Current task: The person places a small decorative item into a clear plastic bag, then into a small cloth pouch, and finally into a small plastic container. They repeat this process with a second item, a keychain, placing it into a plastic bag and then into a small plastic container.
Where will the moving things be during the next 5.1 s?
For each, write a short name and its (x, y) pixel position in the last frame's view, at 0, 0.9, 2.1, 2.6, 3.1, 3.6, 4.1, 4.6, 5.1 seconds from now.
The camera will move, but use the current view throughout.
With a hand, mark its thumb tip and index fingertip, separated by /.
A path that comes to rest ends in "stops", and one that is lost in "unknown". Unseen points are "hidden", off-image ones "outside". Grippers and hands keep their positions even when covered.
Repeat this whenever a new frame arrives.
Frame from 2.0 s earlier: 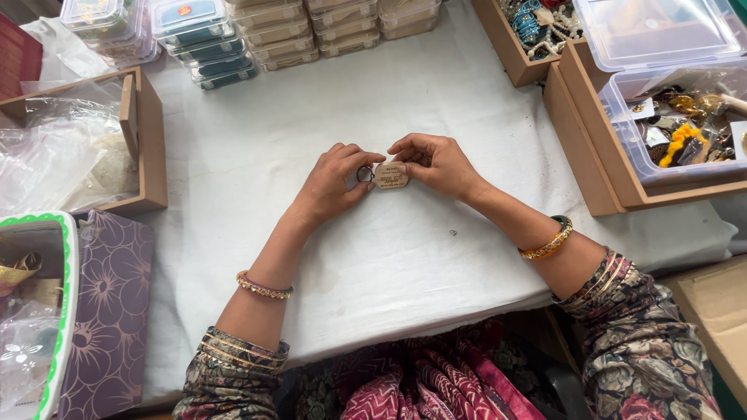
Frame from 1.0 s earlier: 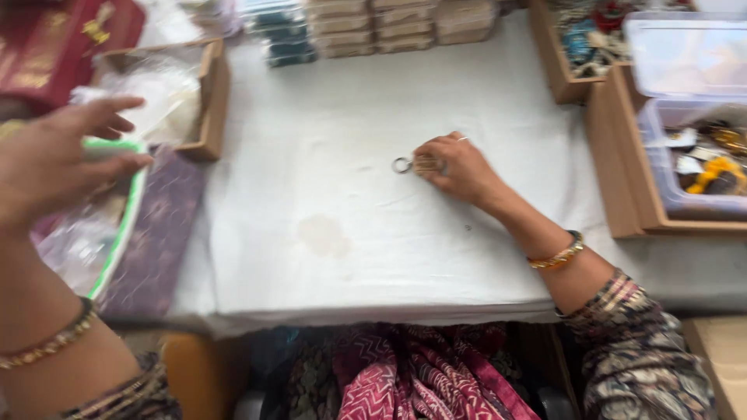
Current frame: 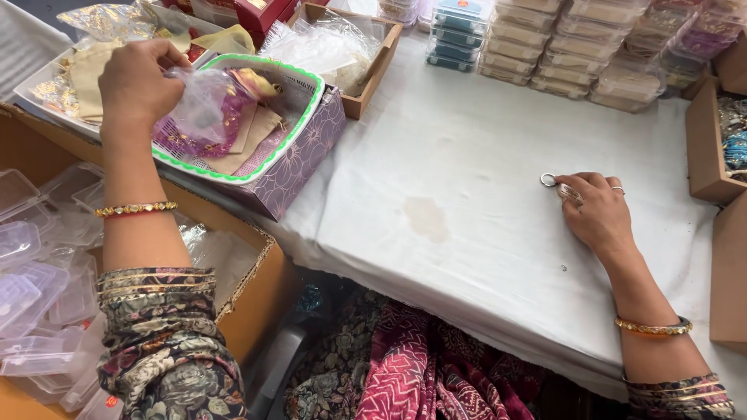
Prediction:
wooden tag keychain with metal ring: (566, 190) (558, 194) (579, 197) (603, 192) (581, 196) (580, 204) (572, 197) (566, 198) (558, 192)
small clear zip bag with red line: hidden hidden (514, 184) (526, 235) (526, 182) stops
crumpled clear plastic bag: (203, 105) (271, 141) stops
left hand: (175, 74)/(184, 65) (329, 79)/(330, 70) (512, 149)/(518, 155) (531, 222)/(550, 213) (544, 202)/(557, 191) (534, 200)/(546, 198) (539, 194)/(542, 195) (539, 192)/(541, 192) (545, 193)/(545, 193)
right hand: (569, 198)/(557, 181) (563, 202)/(552, 182) (568, 209)/(576, 178) (601, 195)/(608, 171) (583, 206)/(585, 176) (573, 219)/(587, 194) (561, 206)/(583, 187) (560, 210)/(568, 177) (559, 200)/(569, 186)

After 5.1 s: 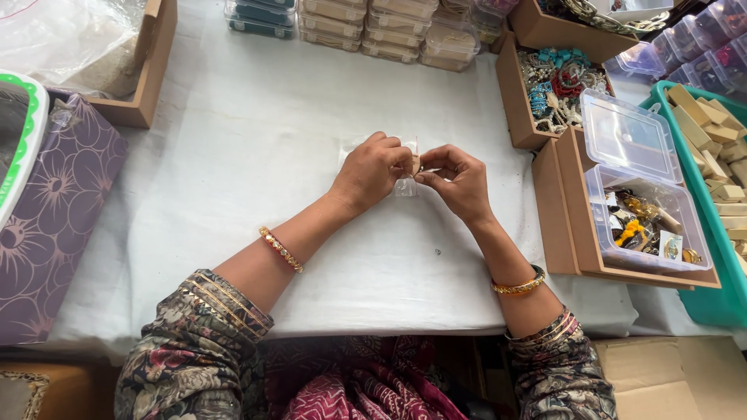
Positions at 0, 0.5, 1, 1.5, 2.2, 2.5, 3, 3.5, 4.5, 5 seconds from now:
wooden tag keychain with metal ring: (414, 166) (404, 172) (394, 178) (397, 160) (409, 173) (408, 169) (396, 166) (392, 172) (415, 127) (403, 164)
small clear zip bag with red line: (379, 166) (384, 169) (384, 184) (409, 152) (414, 155) (416, 154) (420, 158) (416, 158) (421, 138) (401, 167)
left hand: (404, 170)/(404, 171) (409, 174)/(413, 170) (394, 158)/(398, 125) (401, 133)/(402, 136) (410, 145)/(408, 149) (405, 138)/(403, 142) (410, 138)/(411, 138) (412, 141)/(406, 143) (393, 133)/(392, 130) (383, 161)/(383, 143)
right hand: (417, 174)/(422, 158) (420, 169)/(421, 158) (413, 183)/(423, 133) (422, 163)/(428, 144) (427, 159)/(428, 154) (432, 155)/(432, 152) (423, 163)/(424, 156) (423, 163)/(423, 158) (443, 152)/(443, 149) (423, 173)/(425, 158)

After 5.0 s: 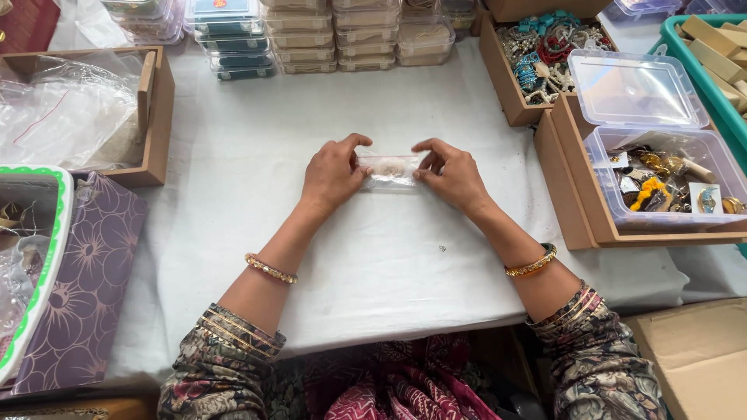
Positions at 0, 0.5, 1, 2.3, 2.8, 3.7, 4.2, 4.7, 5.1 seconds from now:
wooden tag keychain with metal ring: (391, 169) (391, 177) (400, 170) (405, 181) (397, 188) (413, 175) (408, 175) (398, 180) (398, 176)
small clear zip bag with red line: (390, 173) (392, 173) (397, 168) (407, 171) (400, 183) (417, 174) (409, 174) (400, 173) (399, 171)
left hand: (371, 171)/(368, 153) (378, 182)/(375, 157) (405, 188)/(404, 152) (395, 157)/(400, 147) (395, 162)/(398, 167) (391, 178)/(395, 167) (409, 175)/(406, 164) (396, 157)/(395, 156) (386, 149)/(376, 145)
right hand: (413, 174)/(412, 160) (403, 183)/(406, 141) (414, 163)/(421, 148) (415, 166)/(421, 134) (400, 182)/(409, 138) (421, 156)/(424, 141) (410, 166)/(416, 142) (408, 169)/(412, 138) (408, 168)/(421, 149)

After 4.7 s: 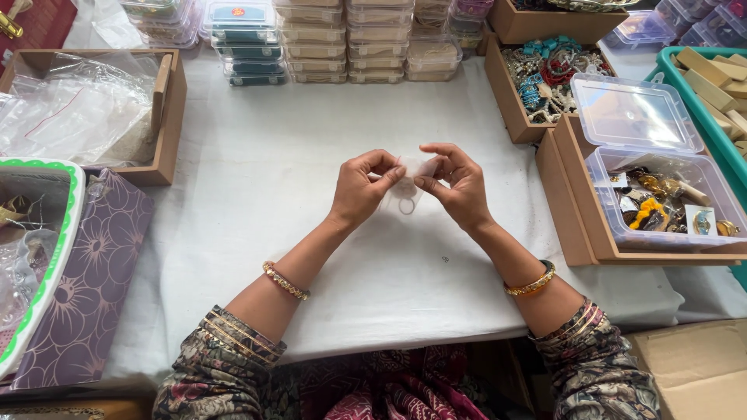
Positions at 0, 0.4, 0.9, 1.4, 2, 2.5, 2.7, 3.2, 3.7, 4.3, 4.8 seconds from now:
wooden tag keychain with metal ring: (405, 191) (405, 188) (413, 179) (407, 183) (404, 178) (408, 169) (406, 172) (410, 169) (398, 168) (409, 170) (401, 173)
small clear zip bag with red line: (407, 186) (406, 184) (411, 177) (407, 183) (400, 177) (405, 168) (402, 170) (408, 157) (395, 162) (407, 166) (399, 168)
left hand: (404, 169)/(402, 169) (395, 161)/(385, 157) (412, 188)/(411, 160) (408, 178)/(400, 165) (398, 161)/(398, 165) (397, 159)/(395, 141) (397, 165)/(382, 139) (407, 170)/(410, 165) (374, 148)/(394, 158) (392, 161)/(401, 155) (381, 156)/(394, 159)
right hand: (414, 181)/(419, 152) (415, 181)/(428, 163) (415, 182)/(419, 161) (408, 190)/(410, 159) (404, 212)/(403, 154) (412, 191)/(420, 140) (409, 197)/(426, 131) (411, 194)/(420, 145) (413, 188)/(415, 149) (411, 186)/(419, 146) (406, 199)/(412, 145)

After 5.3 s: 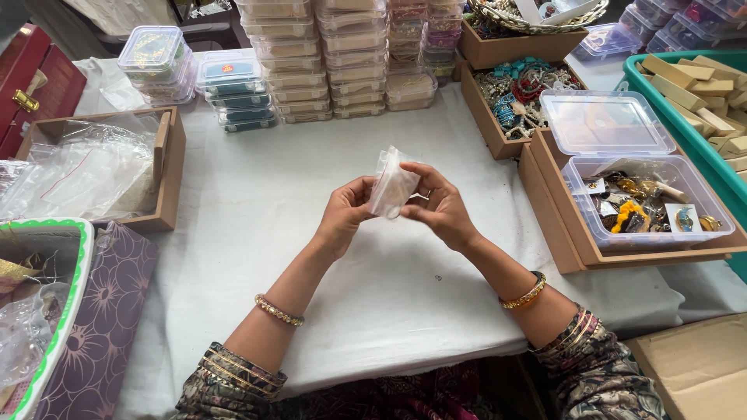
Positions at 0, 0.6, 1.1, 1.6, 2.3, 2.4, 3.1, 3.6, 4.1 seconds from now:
wooden tag keychain with metal ring: (397, 188) (406, 183) (401, 187) (396, 207) (391, 217) (393, 218) (399, 214) (394, 214) (393, 218)
small clear zip bag with red line: (393, 183) (409, 184) (407, 186) (397, 202) (396, 215) (397, 214) (400, 211) (395, 212) (394, 213)
left hand: (384, 206)/(389, 186) (401, 211)/(392, 175) (401, 209)/(394, 177) (375, 194)/(375, 162) (369, 225)/(378, 221) (364, 226)/(379, 222) (387, 226)/(389, 207) (378, 219)/(384, 206) (388, 221)/(383, 206)
right hand: (398, 215)/(401, 166) (416, 193)/(423, 154) (419, 188)/(424, 179) (406, 201)/(408, 179) (408, 218)/(403, 200) (402, 218)/(401, 199) (408, 206)/(412, 181) (404, 217)/(407, 208) (403, 225)/(404, 208)

